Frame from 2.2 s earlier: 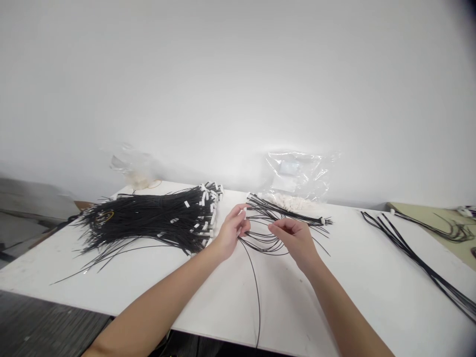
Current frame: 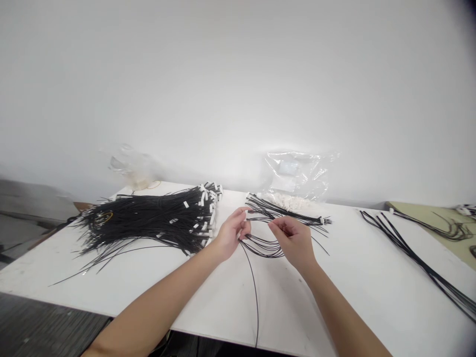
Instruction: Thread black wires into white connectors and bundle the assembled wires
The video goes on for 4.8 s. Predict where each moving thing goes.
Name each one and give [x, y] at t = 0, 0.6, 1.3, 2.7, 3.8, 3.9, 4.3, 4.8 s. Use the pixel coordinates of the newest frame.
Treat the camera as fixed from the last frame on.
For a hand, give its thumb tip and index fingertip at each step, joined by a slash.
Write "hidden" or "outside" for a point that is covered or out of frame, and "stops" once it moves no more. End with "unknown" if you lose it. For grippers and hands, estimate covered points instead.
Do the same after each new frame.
black wire harness with white connectors: [263, 245] [262, 249] [260, 256] [263, 229] [263, 249] stops
left hand: [246, 213]/[252, 212] [252, 217]/[257, 216] [256, 222]/[259, 222] [239, 207]/[241, 209] [249, 214]/[254, 212] [249, 214]/[255, 213] stops
right hand: [273, 224]/[274, 230] [268, 232]/[263, 230] [265, 235]/[264, 239] [326, 203]/[321, 202] [264, 236]/[260, 242] stops

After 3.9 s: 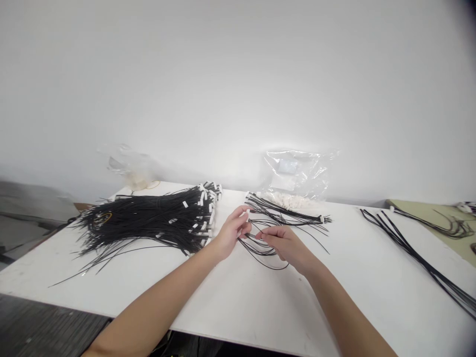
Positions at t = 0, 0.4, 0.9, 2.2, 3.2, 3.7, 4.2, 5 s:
black wire harness with white connectors: [262, 248] [262, 248] [263, 249] [261, 249] [262, 249] [259, 251] [258, 254] [258, 258]
left hand: [249, 213]/[254, 212] [250, 214]/[255, 211] [251, 215]/[257, 212] [252, 215]/[257, 213] [252, 215]/[258, 213] [252, 215]/[256, 213] [252, 217]/[257, 217] [253, 219]/[257, 221]

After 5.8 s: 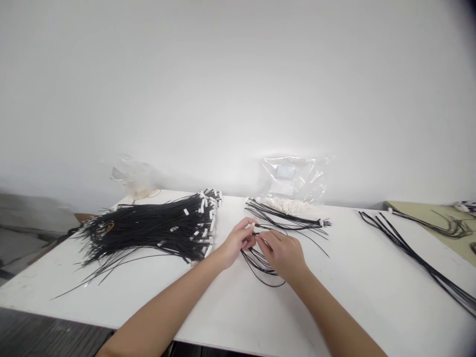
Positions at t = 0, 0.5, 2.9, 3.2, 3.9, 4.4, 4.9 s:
black wire harness with white connectors: [260, 265] [270, 288] hidden hidden [443, 283] stops
left hand: [254, 226]/[258, 226] [249, 226]/[256, 224] [184, 215]/[188, 210] [187, 213]/[188, 208] [194, 207]/[198, 193] [207, 208]/[216, 192] [218, 213]/[217, 195]
right hand: [263, 239]/[264, 243] [268, 232]/[270, 234] unknown

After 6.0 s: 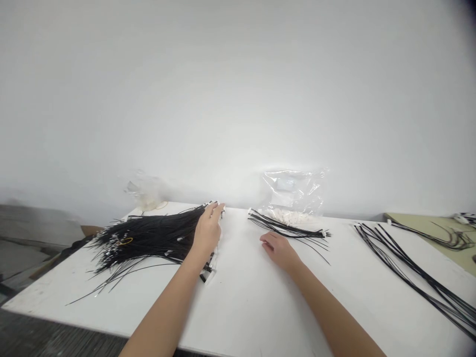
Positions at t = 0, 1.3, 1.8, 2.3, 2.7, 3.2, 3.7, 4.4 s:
small white connector: [263, 243] [248, 258] [253, 259] stops
left hand: [213, 221]/[225, 205] [214, 228]/[219, 221] [221, 235]/[219, 238] [221, 224]/[219, 219] [173, 216]/[156, 219] [151, 227]/[126, 232] [150, 208]/[107, 203] [185, 218]/[183, 214]
right hand: [267, 243]/[261, 242] [249, 258]/[246, 260] [252, 257]/[251, 264] stops

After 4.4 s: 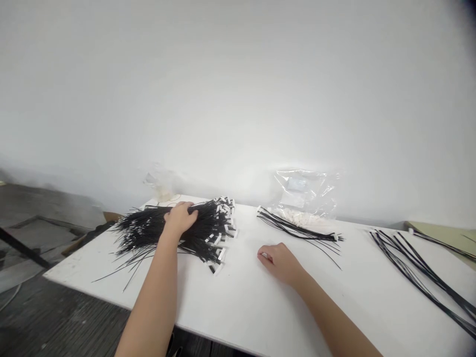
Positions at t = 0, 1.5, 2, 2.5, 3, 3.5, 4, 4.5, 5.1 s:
black wire harness with white connectors: hidden [209, 239] [218, 232] [249, 223] [291, 270] [279, 295] [270, 301] [266, 300] [262, 299]
small white connector: [263, 255] hidden hidden hidden hidden hidden [281, 241] [273, 235] [269, 238]
left hand: [197, 210]/[195, 207] [251, 236]/[261, 235] [252, 230]/[262, 227] [236, 217]/[238, 211] [292, 304]/[303, 296] [273, 237]/[274, 236] [266, 248]/[269, 247] [271, 239]/[270, 245] [269, 232]/[265, 240]
right hand: [263, 254]/[261, 261] [265, 247]/[265, 232] [268, 248]/[270, 238] [306, 226]/[307, 216] [322, 222]/[322, 214] [276, 249]/[270, 233] [286, 245]/[279, 228] [277, 240]/[276, 230] [274, 239]/[276, 237]

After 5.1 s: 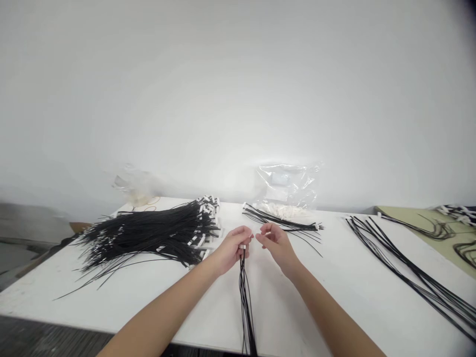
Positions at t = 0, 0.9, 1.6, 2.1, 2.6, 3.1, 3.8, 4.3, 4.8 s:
black wire harness with white connectors: [245, 299] [245, 297] [237, 296] [232, 296] [232, 296] [232, 298] stops
small white connector: [252, 236] [244, 227] [244, 232] [245, 234] [250, 231] [254, 236] [253, 237] [250, 239] [251, 241]
left hand: [251, 231]/[248, 238] [244, 224]/[242, 232] [246, 225]/[247, 227] [246, 227]/[245, 230] [251, 229]/[250, 233] [253, 230]/[253, 236] [254, 231]/[253, 235] [253, 234]/[250, 237] [251, 235]/[252, 239]
right hand: [257, 236]/[260, 234] [249, 250]/[251, 256] [300, 218]/[295, 221] [329, 213]/[326, 211] [280, 223]/[279, 222] [266, 236]/[262, 236] stops

